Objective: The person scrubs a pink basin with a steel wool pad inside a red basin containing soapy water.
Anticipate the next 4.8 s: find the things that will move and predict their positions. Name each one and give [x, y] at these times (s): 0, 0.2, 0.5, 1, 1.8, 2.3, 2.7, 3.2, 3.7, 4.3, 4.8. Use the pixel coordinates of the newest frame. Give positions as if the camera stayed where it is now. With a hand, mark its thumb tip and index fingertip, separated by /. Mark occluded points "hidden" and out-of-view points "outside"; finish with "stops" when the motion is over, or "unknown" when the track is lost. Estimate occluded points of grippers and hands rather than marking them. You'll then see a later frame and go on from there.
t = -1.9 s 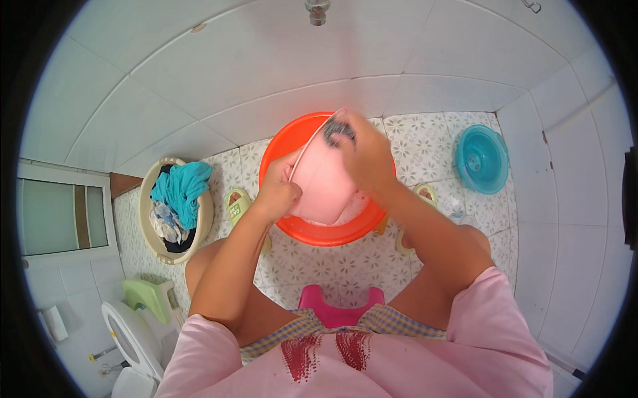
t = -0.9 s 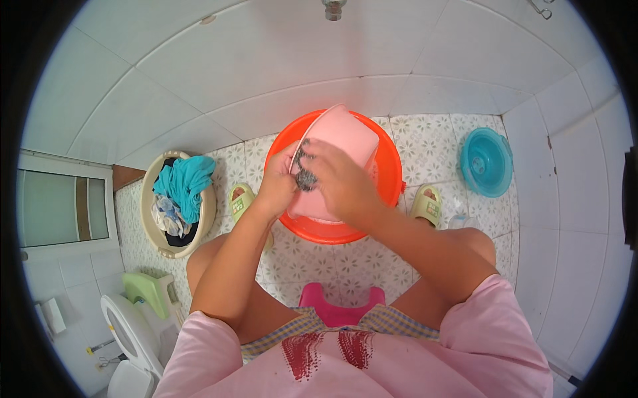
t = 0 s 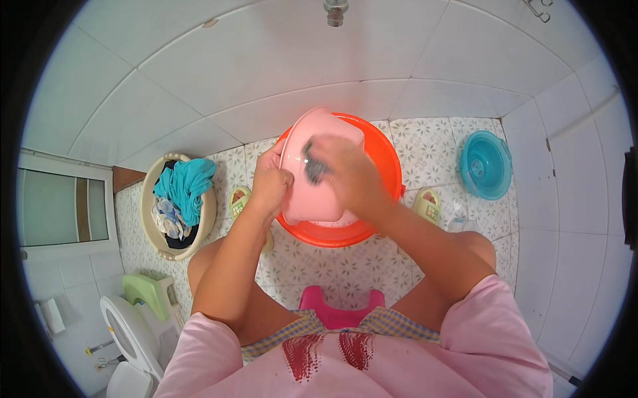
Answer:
pink plastic basin: [314, 167] [317, 172] [314, 168] [325, 168] [336, 172] [336, 175] [339, 175] [332, 171] [324, 159] [324, 174] [329, 159]
steel wool pad: [315, 164] [335, 151] [345, 140] [348, 135] [358, 123] [353, 134] [357, 128] [324, 155] [318, 169] [346, 143] [359, 126]
left hand: [292, 183]/[306, 139] [291, 186]/[306, 143] [290, 181]/[302, 137] [300, 185]/[313, 140] [304, 196]/[326, 149] [303, 196]/[327, 150] [307, 196]/[330, 151] [303, 193]/[322, 147] [298, 186]/[314, 142] [300, 189]/[315, 146] [308, 151]/[313, 133]
right hand: [325, 164]/[323, 142] [330, 169]/[329, 145] [335, 161]/[335, 135] [346, 144]/[342, 125] [350, 131]/[349, 121] [344, 144]/[345, 133] [348, 133]/[355, 123] [332, 163]/[330, 150] [322, 174]/[325, 158] [340, 152]/[346, 136] [355, 127]/[355, 113]

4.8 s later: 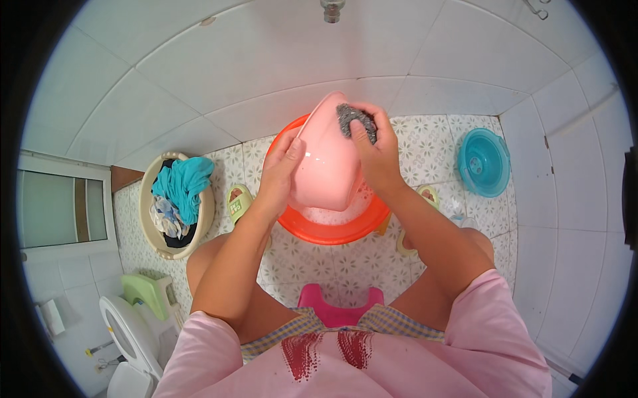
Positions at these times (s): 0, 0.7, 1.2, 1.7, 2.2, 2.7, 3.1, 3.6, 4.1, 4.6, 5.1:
pink plastic basin: [326, 156] [322, 157] [323, 154] [321, 146] [321, 160] [326, 169] [333, 168] [340, 166] [342, 170] [318, 168] [311, 166]
steel wool pad: [356, 122] [366, 117] [307, 187] [317, 164] [339, 136] [331, 139] [317, 158] [317, 166] [372, 116] [353, 154] hidden
left hand: [304, 148]/[309, 130] [304, 143]/[310, 140] [286, 135]/[300, 139] [282, 132]/[297, 139] [297, 143]/[307, 146] [295, 178]/[313, 157] [295, 178]/[315, 157] [296, 181]/[318, 154] [293, 186]/[313, 161] [327, 192]/[328, 180] [313, 199]/[310, 174]
right hand: [352, 123]/[351, 110] [364, 114]/[363, 107] [319, 186]/[310, 174] [326, 176]/[319, 163] [336, 154]/[333, 133] [340, 145]/[336, 130] [335, 155]/[327, 145] [332, 157]/[328, 146] [368, 112]/[369, 108] [353, 146]/[351, 147] [341, 192]/[346, 177]

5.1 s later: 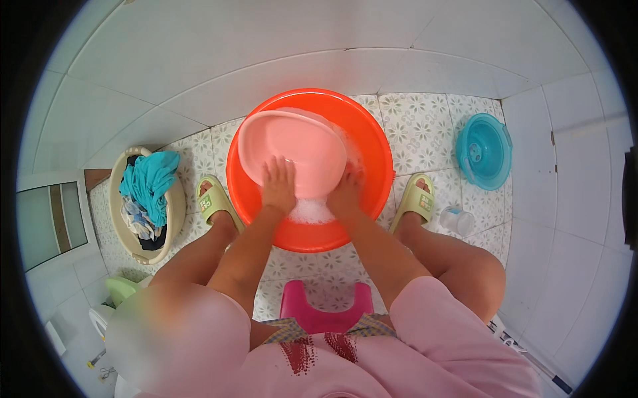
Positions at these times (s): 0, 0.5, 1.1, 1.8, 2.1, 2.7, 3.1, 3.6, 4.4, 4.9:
pink plastic basin: [293, 151] [302, 158] [306, 172] [313, 172] [307, 174] [314, 169] [312, 177] [318, 192] [309, 190] [317, 188]
steel wool pad: hidden hidden [349, 128] [302, 157] [282, 172] [304, 175] [296, 177] [339, 124] [312, 158] [342, 130]
left hand: [296, 190]/[292, 161] [296, 211]/[308, 198] [286, 189]/[300, 151] [276, 193]/[306, 139] [282, 200]/[308, 135] [280, 210]/[311, 137] [281, 219]/[310, 136] [284, 222]/[317, 149] [284, 216]/[318, 143] [285, 215]/[317, 141]
right hand: [328, 182]/[334, 164] [347, 158]/[343, 154] [342, 131]/[348, 116] [312, 157]/[317, 140] [304, 170]/[293, 152] [301, 184]/[294, 159] [297, 175]/[305, 152] [320, 137]/[333, 115] [310, 151]/[324, 130] [326, 146]/[335, 133]

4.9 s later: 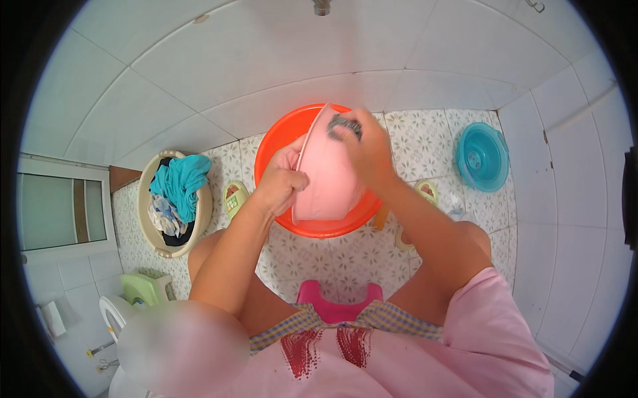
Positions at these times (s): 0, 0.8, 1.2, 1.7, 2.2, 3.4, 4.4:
pink plastic basin: [328, 167] [320, 164] [316, 168] [312, 168] [323, 148] [329, 161] [329, 168]
steel wool pad: [344, 127] [352, 127] [348, 131] [333, 148] [369, 112] [351, 118] [339, 132]
left hand: [304, 187]/[327, 135] [295, 184]/[312, 130] [289, 180]/[307, 132] [291, 182]/[309, 135] [300, 167]/[306, 115] [301, 190]/[320, 133] [300, 140]/[314, 146]
right hand: [334, 138]/[339, 130] [340, 141]/[342, 129] [335, 148]/[337, 131] [330, 158]/[329, 142] [362, 108]/[362, 102] [344, 132]/[347, 112] [338, 132]/[342, 120]

